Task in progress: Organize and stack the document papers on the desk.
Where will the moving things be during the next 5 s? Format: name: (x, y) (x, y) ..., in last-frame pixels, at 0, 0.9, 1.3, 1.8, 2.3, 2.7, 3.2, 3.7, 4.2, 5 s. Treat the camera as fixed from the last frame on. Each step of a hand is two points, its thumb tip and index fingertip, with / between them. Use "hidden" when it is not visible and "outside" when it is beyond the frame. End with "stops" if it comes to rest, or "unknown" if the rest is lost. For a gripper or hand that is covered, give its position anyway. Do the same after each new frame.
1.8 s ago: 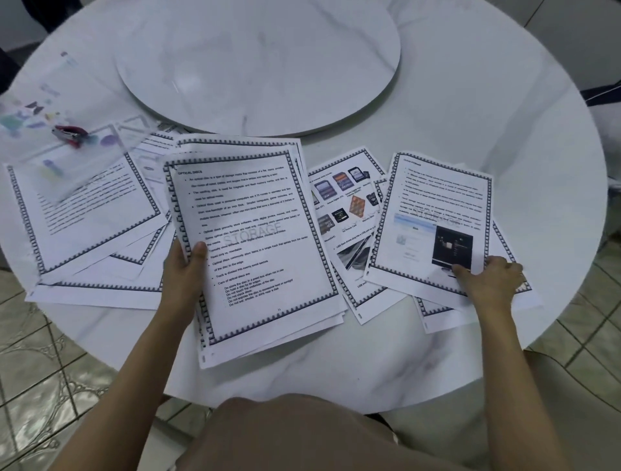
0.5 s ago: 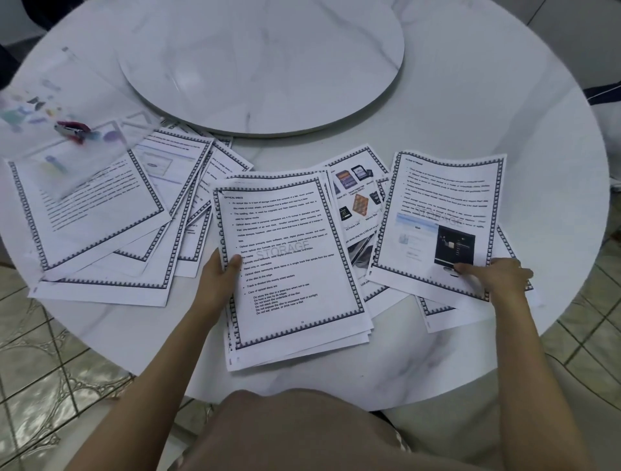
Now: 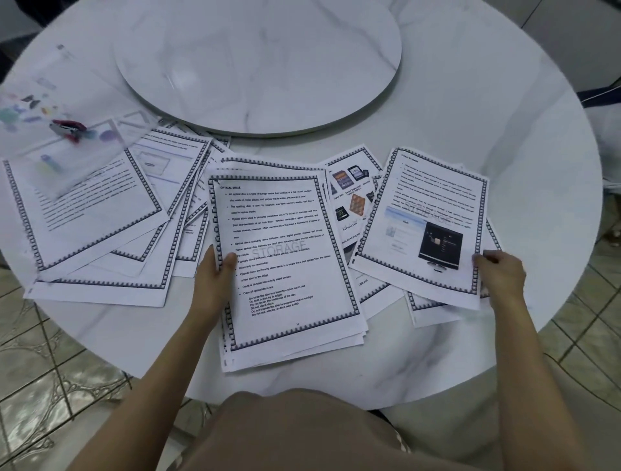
stack of printed pages: (284, 260) (213, 246) (245, 255) (279, 272) (281, 278) (281, 277) (281, 276) (280, 307) (285, 280) (285, 279)
page with monitor picture: (425, 223) (347, 197) (340, 217) stops
mostly blank STORAGE page: (451, 309) (451, 309) (451, 309) (446, 243) (449, 241) (448, 236) (457, 204) (307, 257) (272, 274) (272, 274)
left hand: (233, 250)/(233, 236) (158, 250)/(160, 242) (191, 253)/(193, 244) (225, 264)/(225, 252) (228, 270)/(230, 262) (228, 269)/(230, 261) (228, 270)/(233, 263) (220, 263)/(235, 263) (228, 269)/(231, 262) (229, 271)/(232, 263)
right hand: (476, 255)/(482, 251) (401, 223)/(398, 221) (432, 230)/(425, 228) (478, 256)/(506, 247) (482, 258)/(519, 247) (501, 250)/(506, 253) (502, 238)/(491, 244) (374, 259)/(370, 269) (381, 246)/(379, 240) (370, 270)/(371, 258)

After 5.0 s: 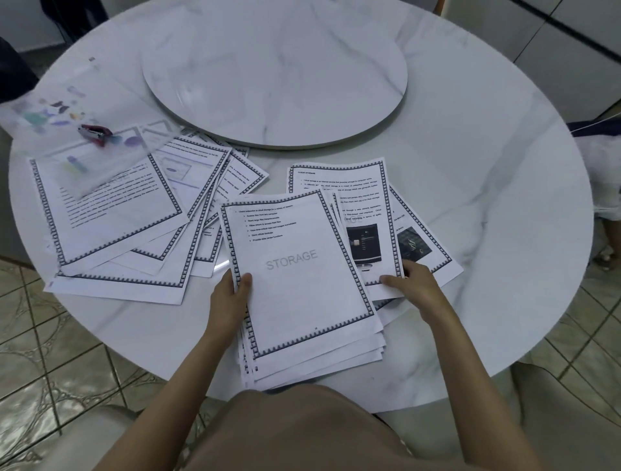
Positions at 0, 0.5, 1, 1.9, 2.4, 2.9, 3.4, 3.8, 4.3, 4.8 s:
page with monitor picture: (351, 225) (383, 224) (383, 226) (480, 212) (386, 255) (343, 281) (340, 280) (359, 219) (323, 247) (313, 255)
mostly blank STORAGE page: (295, 272) (296, 274) (296, 273) (297, 274) (277, 273) (273, 228) (273, 229) (297, 278) (254, 294) (242, 264)
right hand: (380, 276)/(381, 265) (468, 248)/(466, 246) (396, 277)/(400, 269) (556, 235)/(559, 247) (460, 239)/(457, 234) (414, 229)/(402, 239) (409, 235)/(402, 243) (413, 247)/(409, 244) (335, 306)/(332, 303) (384, 303)/(380, 299)

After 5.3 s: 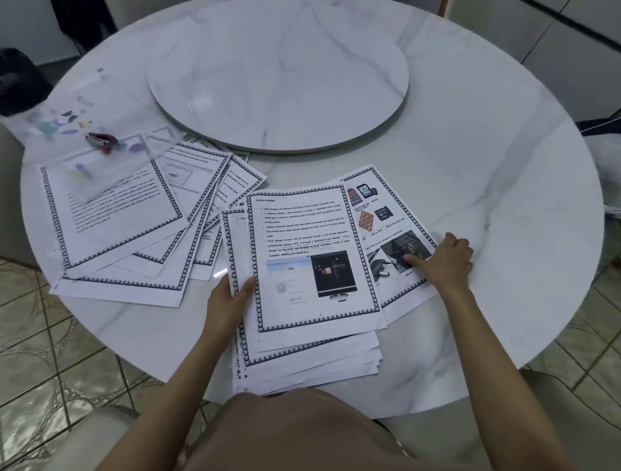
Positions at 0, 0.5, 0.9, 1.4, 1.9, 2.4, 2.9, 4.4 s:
stack of printed pages: (301, 288) (302, 290) (302, 290) (302, 288) (298, 289) (297, 288) (303, 243) (336, 206)
page with monitor picture: (310, 262) (312, 265) (313, 265) (312, 265) (282, 267) (297, 197) (315, 131) hidden
page with memory card pictures: (386, 238) (388, 239) (388, 244) (475, 192) (336, 266) (294, 282) (300, 241) (335, 205)
left hand: (254, 276)/(251, 270) (258, 280)/(253, 271) (257, 281)/(254, 271) (250, 281)/(250, 270) (244, 278)/(251, 270) (248, 276)/(252, 266) (249, 249)/(254, 232) (275, 199)/(266, 180)
right hand: (404, 258)/(449, 239) (406, 260)/(446, 243) (429, 246)/(430, 254) (537, 234)/(527, 239) (383, 281)/(377, 287) (358, 284)/(360, 276) (366, 234)/(359, 230) (395, 209)/(395, 199)

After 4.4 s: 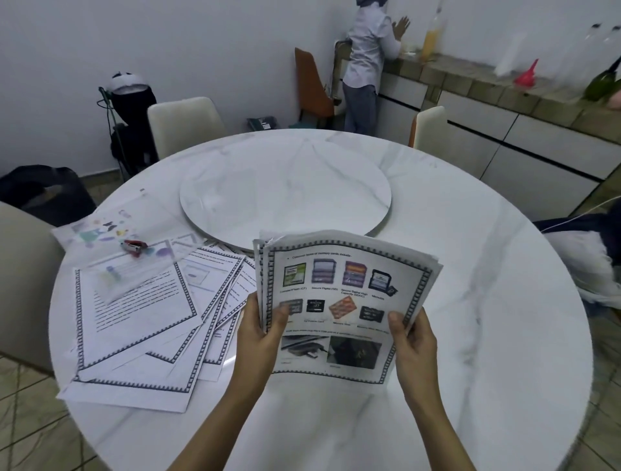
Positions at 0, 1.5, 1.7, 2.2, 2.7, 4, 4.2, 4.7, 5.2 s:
stack of printed pages: (340, 309) (329, 303) (330, 304) (354, 352) (359, 354) (365, 351) stops
page with memory card pictures: (340, 309) (329, 303) (330, 304) (354, 352) (360, 354) (365, 350) stops
left hand: (288, 303)/(281, 287) (286, 346)/(282, 325) (286, 351)/(287, 333) (315, 371)/(312, 365) (302, 386)/(300, 377) (155, 383)/(155, 360) (110, 373)/(115, 348) (77, 358)/(85, 337) (81, 323)/(91, 305)
right hand: (390, 311)/(389, 303) (366, 340)/(374, 329) (373, 348)/(371, 341) (404, 372)/(401, 366) (429, 366)/(422, 357) (254, 353)/(257, 329) (212, 356)/(219, 331) (171, 338)/(180, 318) (176, 312)/(187, 293)

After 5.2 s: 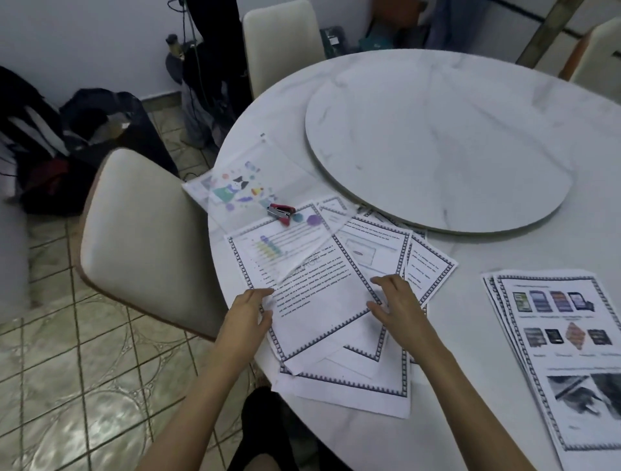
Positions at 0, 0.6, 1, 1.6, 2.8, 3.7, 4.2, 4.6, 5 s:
clear patterned plastic folder: (264, 204) (264, 204) (257, 189) (246, 163) (229, 161) stops
page of dense text: (303, 284) (303, 284) (301, 282) (325, 289) (258, 248) (259, 246) (270, 249) (282, 260) (260, 259)
page with hard disk diagram: (369, 267) (369, 267) (369, 267) (369, 267) (349, 283) (354, 282) (437, 299) (425, 293) (321, 274)
left hand: (268, 307)/(270, 286) (285, 276)/(289, 252) (275, 273)/(279, 249) (264, 231)/(266, 216) (216, 246)/(219, 239) (211, 244)/(215, 238) (220, 247)/(224, 241) (233, 257)/(240, 251) (257, 262)/(266, 263)
right hand: (368, 302)/(371, 278) (340, 277)/(362, 262) (348, 275)/(363, 263) (389, 288)/(386, 291) (403, 302)/(405, 296) (407, 296)/(406, 295) (498, 327)/(504, 324) (479, 322)/(482, 319) (374, 290)/(373, 286)

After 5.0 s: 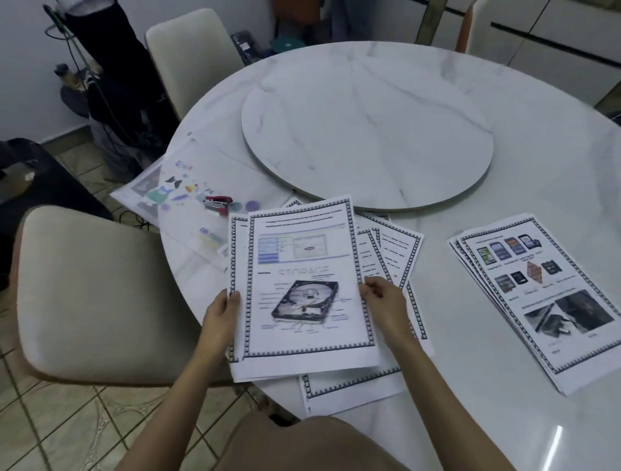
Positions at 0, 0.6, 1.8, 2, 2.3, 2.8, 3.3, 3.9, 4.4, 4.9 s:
page with hard disk diagram: (306, 284) (271, 294) (228, 302) (213, 267) (214, 267) (239, 276) (215, 258) (274, 211) stops
half-filled flash memory text page: (374, 291) (355, 313) (307, 289) (280, 296) (280, 294) (361, 263) (404, 263) (326, 258) (242, 252) (214, 252)
page with bullet lists: hidden hidden (353, 263) (353, 263) (353, 263) (353, 263) (353, 263) (353, 263) (324, 295) (329, 295)
left hand: (237, 290)/(246, 289) (227, 296)/(225, 284) (219, 298)/(226, 291) (229, 296)/(233, 288) (231, 302)/(233, 295) (187, 275)/(191, 272) (163, 247)/(157, 240) (278, 256)/(277, 253) (188, 264)/(192, 250) (163, 271)/(166, 260)
right hand: (361, 284)/(358, 280) (380, 304)/(404, 287) (353, 270)/(351, 273) (325, 280)/(322, 283) (328, 280)/(324, 285) (407, 264)/(402, 269) (450, 272)/(443, 270) (376, 265)/(368, 266) (374, 300)/(392, 299) (388, 300)/(389, 296)

